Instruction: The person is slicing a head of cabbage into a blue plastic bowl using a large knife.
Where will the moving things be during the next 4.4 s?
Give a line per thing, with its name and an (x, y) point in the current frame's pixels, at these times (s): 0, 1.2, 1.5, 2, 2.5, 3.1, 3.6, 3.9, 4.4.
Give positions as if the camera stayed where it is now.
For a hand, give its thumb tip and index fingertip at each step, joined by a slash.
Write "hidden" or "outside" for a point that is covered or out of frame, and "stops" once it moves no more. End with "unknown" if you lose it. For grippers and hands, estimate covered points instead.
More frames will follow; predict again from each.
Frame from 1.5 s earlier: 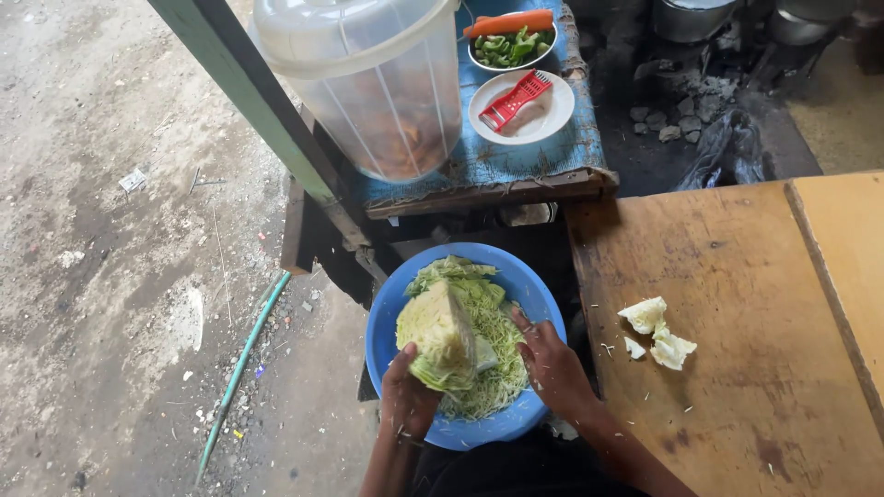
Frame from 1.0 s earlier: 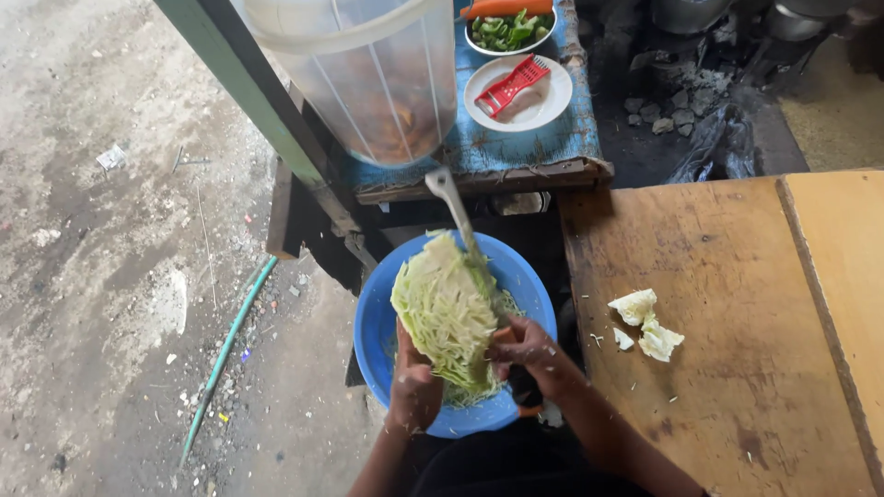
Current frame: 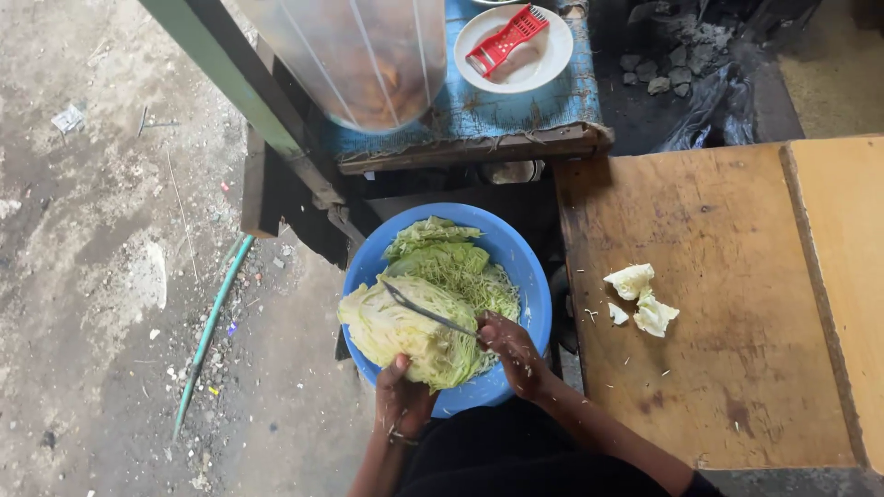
pale green cabbage wedge: (409, 331) (391, 343) (392, 338) (389, 348) (394, 334) (394, 331) (395, 339) (394, 339) (405, 336)
long knife with dark handle: (437, 316) (412, 355) (409, 351) (435, 302) (415, 336) (418, 342) (442, 301) (418, 322) (415, 323)
left hand: (403, 358)/(421, 328) (390, 367)/(397, 341) (390, 364)/(397, 337) (389, 366)/(396, 337) (394, 359)/(403, 336) (394, 360)/(404, 333) (392, 362)/(405, 332) (391, 356)/(405, 329) (399, 353)/(415, 328)
right hand: (493, 328)/(476, 338) (467, 321)/(470, 332) (468, 316)/(471, 336) (471, 311)/(475, 314) (461, 321)/(466, 331) (464, 319)/(465, 326) (475, 305)/(479, 309) (470, 312)/(475, 325) (470, 313)/(480, 328)

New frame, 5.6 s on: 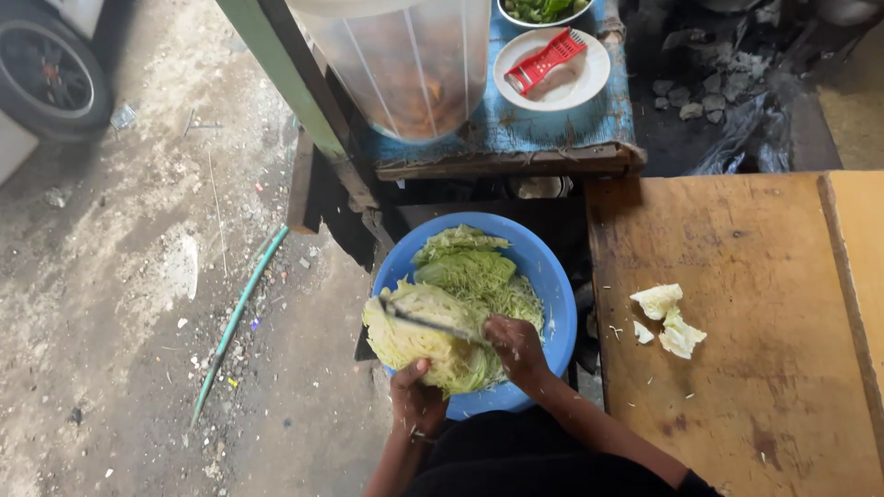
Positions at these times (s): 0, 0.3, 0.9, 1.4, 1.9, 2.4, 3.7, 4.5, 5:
pale green cabbage wedge: (425, 335) (422, 337) (427, 342) (400, 332) (453, 330) (465, 356) (451, 361) (452, 353) (449, 353)
long knife with dark handle: (441, 326) (429, 334) (424, 338) (486, 291) (559, 234) (503, 260) (426, 341) (438, 333) (453, 311)
left hand: (423, 365)/(432, 334) (423, 365)/(426, 333) (426, 369)/(429, 338) (410, 346)/(413, 324) (390, 329)/(433, 310) (426, 351)/(445, 331) (454, 373)/(426, 333) (462, 372)/(432, 327) (462, 372)/(429, 324)
right hand: (490, 337)/(491, 333) (487, 326)/(490, 339) (485, 336)/(489, 342) (486, 340)/(476, 327) (508, 308)/(505, 273) (484, 329)/(473, 310) (481, 323)/(486, 333) (494, 324)/(494, 327) (497, 312)/(502, 327)

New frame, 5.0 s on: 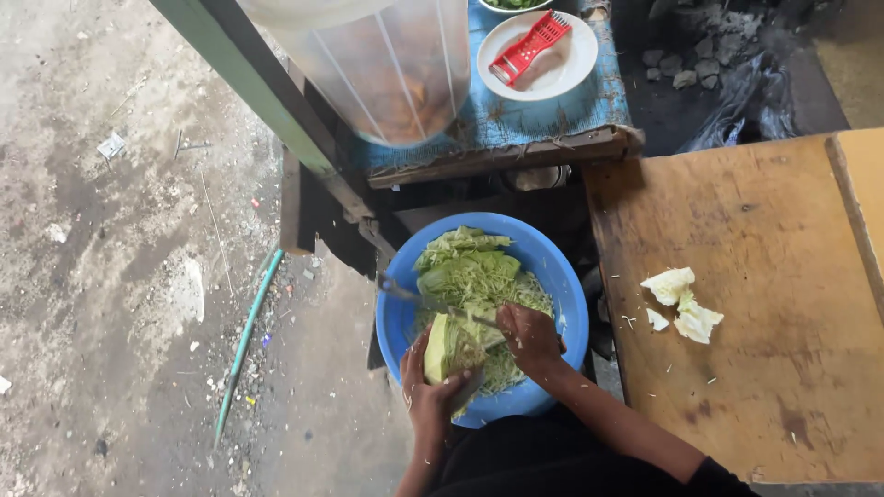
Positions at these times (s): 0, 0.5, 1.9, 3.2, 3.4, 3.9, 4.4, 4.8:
long knife with dark handle: (452, 309) (448, 315) (431, 343) (454, 333) (451, 337) (467, 301) (451, 325) (449, 323)
left hand: (466, 372)/(428, 326) (467, 378)/(433, 329) (446, 378)/(437, 333) (468, 381)/(443, 329) (471, 381)/(444, 329) (470, 384)/(448, 329) (470, 379)/(446, 331) (464, 382)/(443, 330)
right hand: (496, 307)/(504, 321) (491, 311)/(503, 329) (482, 328)/(495, 338) (496, 327)/(504, 337) (502, 322)/(508, 337) (505, 313)/(520, 325) (494, 321)/(501, 334) (499, 314)/(514, 330)

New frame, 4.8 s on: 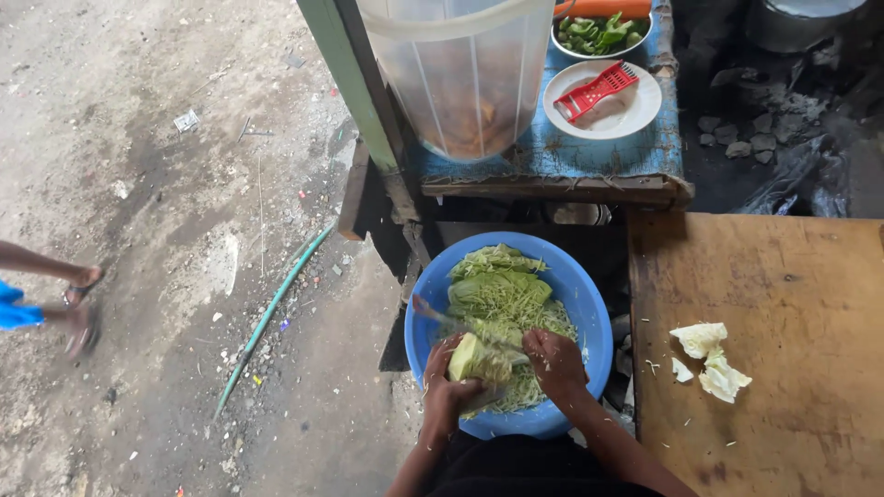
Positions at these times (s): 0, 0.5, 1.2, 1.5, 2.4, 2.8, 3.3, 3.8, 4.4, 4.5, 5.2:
pale green cabbage wedge: (481, 364) (483, 357) (474, 375) (469, 372) (463, 384) (464, 378) (471, 375) (478, 369) (474, 374) stops
long knife with dark handle: (474, 333) (466, 345) (468, 336) (462, 344) (471, 329) (462, 337) (475, 313) (460, 338) (447, 345) (459, 325) (487, 312)
left hand: (482, 390)/(469, 337) (479, 389)/(471, 346) (450, 378)/(453, 339) (444, 369)/(448, 339) (444, 361)/(460, 345) (445, 359)/(454, 340) (451, 368)/(450, 341) (469, 367)/(454, 336) (463, 369)/(457, 345) (466, 368)/(459, 342) (454, 365)/(452, 336)
right hand: (524, 333)/(536, 352) (512, 348)/(523, 354) (516, 342)/(527, 354) (518, 348)/(525, 358) (517, 346)/(527, 352) (514, 349)/(518, 358) (510, 335)/(517, 341) (504, 349)/(510, 353) (505, 340)/(512, 349) (513, 340)/(513, 348) (525, 333)/(528, 341)

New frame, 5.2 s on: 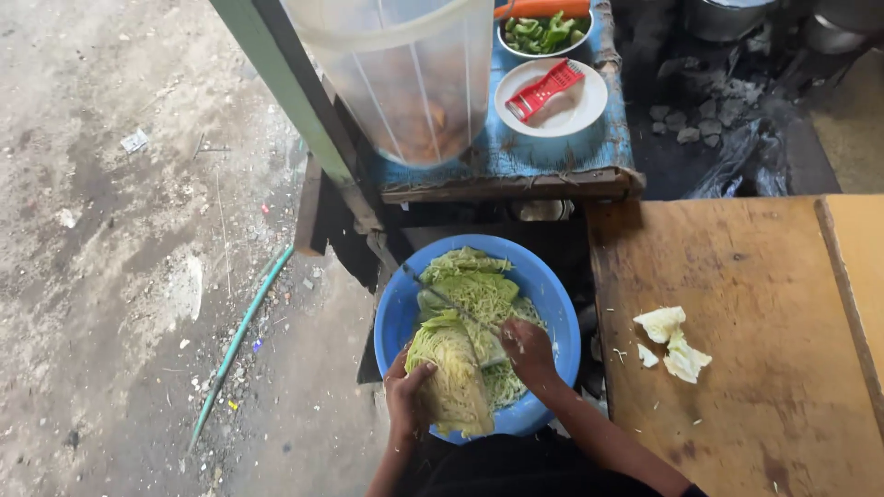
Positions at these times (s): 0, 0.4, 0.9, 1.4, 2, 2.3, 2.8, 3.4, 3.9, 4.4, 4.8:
pale green cabbage wedge: (450, 374) (446, 369) (446, 378) (443, 368) (444, 318) (425, 329) (422, 347) (417, 347) (412, 346) stops
long knife with dark handle: (460, 308) (428, 346) (453, 318) (465, 297) (519, 272) (487, 275) (464, 288) (452, 286) (447, 309) (447, 296) (462, 304)
left hand: (429, 364)/(426, 335) (422, 362)/(427, 338) (420, 366)/(425, 339) (415, 358)/(414, 329) (396, 346)/(428, 310) (364, 333)/(415, 305) (358, 353)/(412, 323) (357, 358)/(410, 327) (355, 355)/(406, 325) stops
right hand: (499, 325)/(502, 332) (490, 334)/(497, 343) (494, 333)/(502, 336) (504, 320)/(495, 326) (489, 335)/(478, 324) (507, 329)/(499, 322) (483, 343)/(478, 340) (476, 338)/(477, 341) (475, 329)/(480, 360) (457, 352)/(457, 339) (487, 328)/(486, 360)

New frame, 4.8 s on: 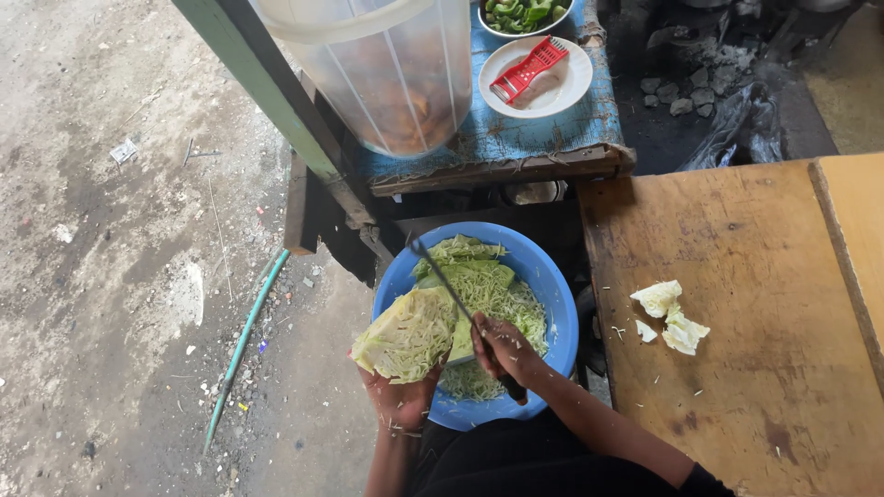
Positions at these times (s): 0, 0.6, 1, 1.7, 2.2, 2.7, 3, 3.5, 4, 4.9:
long knife with dark handle: (453, 297) (436, 314) (443, 286) (437, 307) (443, 281) (446, 321) (442, 288) (444, 291) (431, 314) (435, 297)
left hand: (350, 352)/(397, 317) (355, 350)/(402, 317) (359, 344)/(413, 317) (359, 347)/(412, 320) (362, 348)/(417, 322) (362, 343)/(415, 317) (372, 345)/(417, 320) (377, 344)/(417, 318) (366, 349)/(414, 318) (380, 353)/(415, 324)
right hand: (480, 319)/(482, 350) (469, 326)/(477, 353) (472, 328)/(464, 328) (468, 331)/(472, 347) (472, 331)/(463, 324) (474, 325)/(490, 358) (470, 333)/(465, 341) (488, 329)/(487, 351) (458, 337)/(463, 360) (457, 346)/(463, 354)

